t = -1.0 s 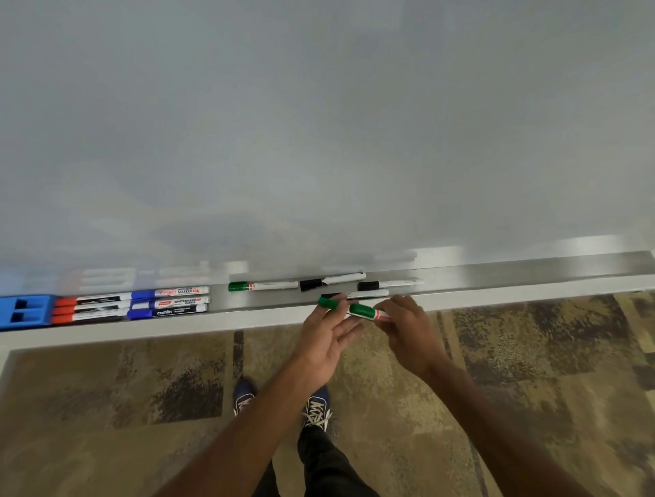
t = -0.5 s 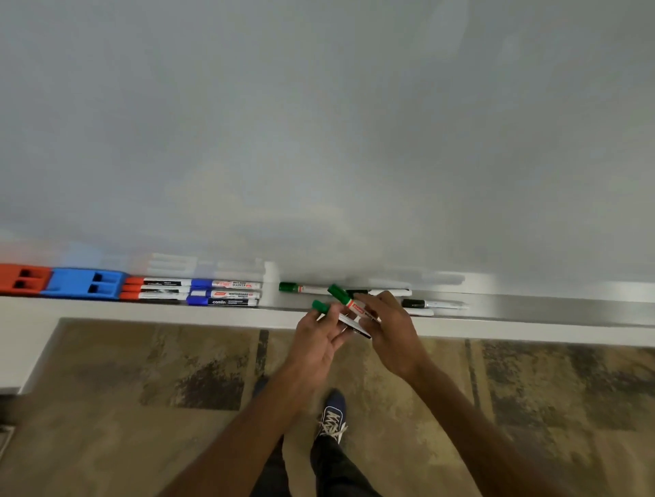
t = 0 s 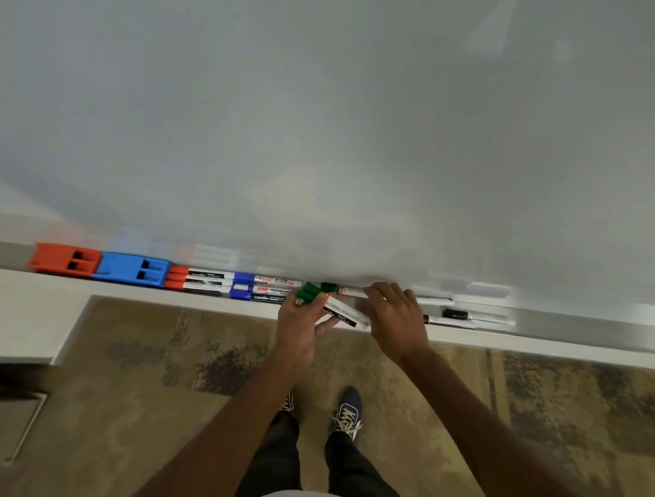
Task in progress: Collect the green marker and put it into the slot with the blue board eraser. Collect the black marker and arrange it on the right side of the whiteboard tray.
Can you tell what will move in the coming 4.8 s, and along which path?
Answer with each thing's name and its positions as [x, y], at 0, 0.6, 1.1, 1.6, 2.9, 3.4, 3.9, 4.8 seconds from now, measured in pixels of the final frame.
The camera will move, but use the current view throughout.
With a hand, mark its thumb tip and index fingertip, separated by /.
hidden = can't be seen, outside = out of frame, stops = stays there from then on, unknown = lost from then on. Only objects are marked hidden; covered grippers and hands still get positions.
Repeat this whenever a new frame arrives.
green-capped marker with black label: [333, 310] [302, 318] [311, 317] [320, 311] [334, 305] stops
green-capped marker with red label: [337, 304] [310, 312] [318, 309] [326, 305] [334, 298] stops
green-capped marker with red label: [352, 292] [332, 295] [325, 302] [330, 298] [335, 290] stops
black-capped white marker: [443, 321] [443, 321] [443, 321] [443, 321] [443, 321] [441, 321] [428, 322] [407, 345]
left hand: [326, 299]/[320, 289] [298, 301]/[286, 283] [304, 304]/[290, 284] [303, 294]/[298, 281] [338, 339]/[330, 294] [357, 327]/[352, 300] [408, 329]/[396, 314] [406, 329]/[404, 328]
right hand: [378, 308]/[370, 296] [345, 303]/[341, 294] [334, 310]/[331, 304] [343, 306]/[345, 295] [351, 289]/[365, 289] [438, 331]/[430, 315] [436, 331]/[426, 318] [505, 338]/[492, 327]

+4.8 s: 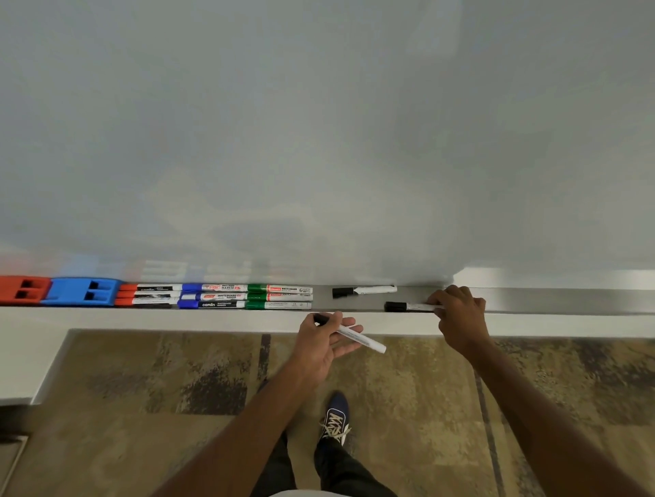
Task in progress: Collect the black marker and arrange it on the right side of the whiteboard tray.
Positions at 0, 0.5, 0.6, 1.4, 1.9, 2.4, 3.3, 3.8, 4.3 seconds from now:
black-capped white marker: [350, 333] [353, 329] [353, 328] [332, 329] [330, 335] [332, 331] [352, 308] [340, 303] [342, 305]
black-capped white marker: [418, 307] [369, 306] [358, 312] [337, 322] [336, 326] [339, 322] [355, 301] [346, 297] [345, 297]
black-capped white marker: [364, 291] [364, 291] [364, 291] [364, 290] [361, 297] [341, 308] [358, 292] [346, 290] [345, 289]
left hand: [341, 316]/[341, 316] [344, 319]/[341, 301] [342, 318]/[333, 292] [319, 314]/[317, 301] [318, 318]/[317, 304] [323, 317]/[315, 293] [316, 304]/[303, 284] [342, 337]/[336, 289] [337, 337]/[335, 290]
right hand: [444, 315]/[432, 306] [393, 316]/[384, 312] [384, 320]/[372, 316] [393, 316]/[380, 295] [386, 305]/[374, 294] [358, 313]/[351, 311] [375, 300]/[376, 294] [363, 291]/[367, 286] [362, 285]/[362, 294]

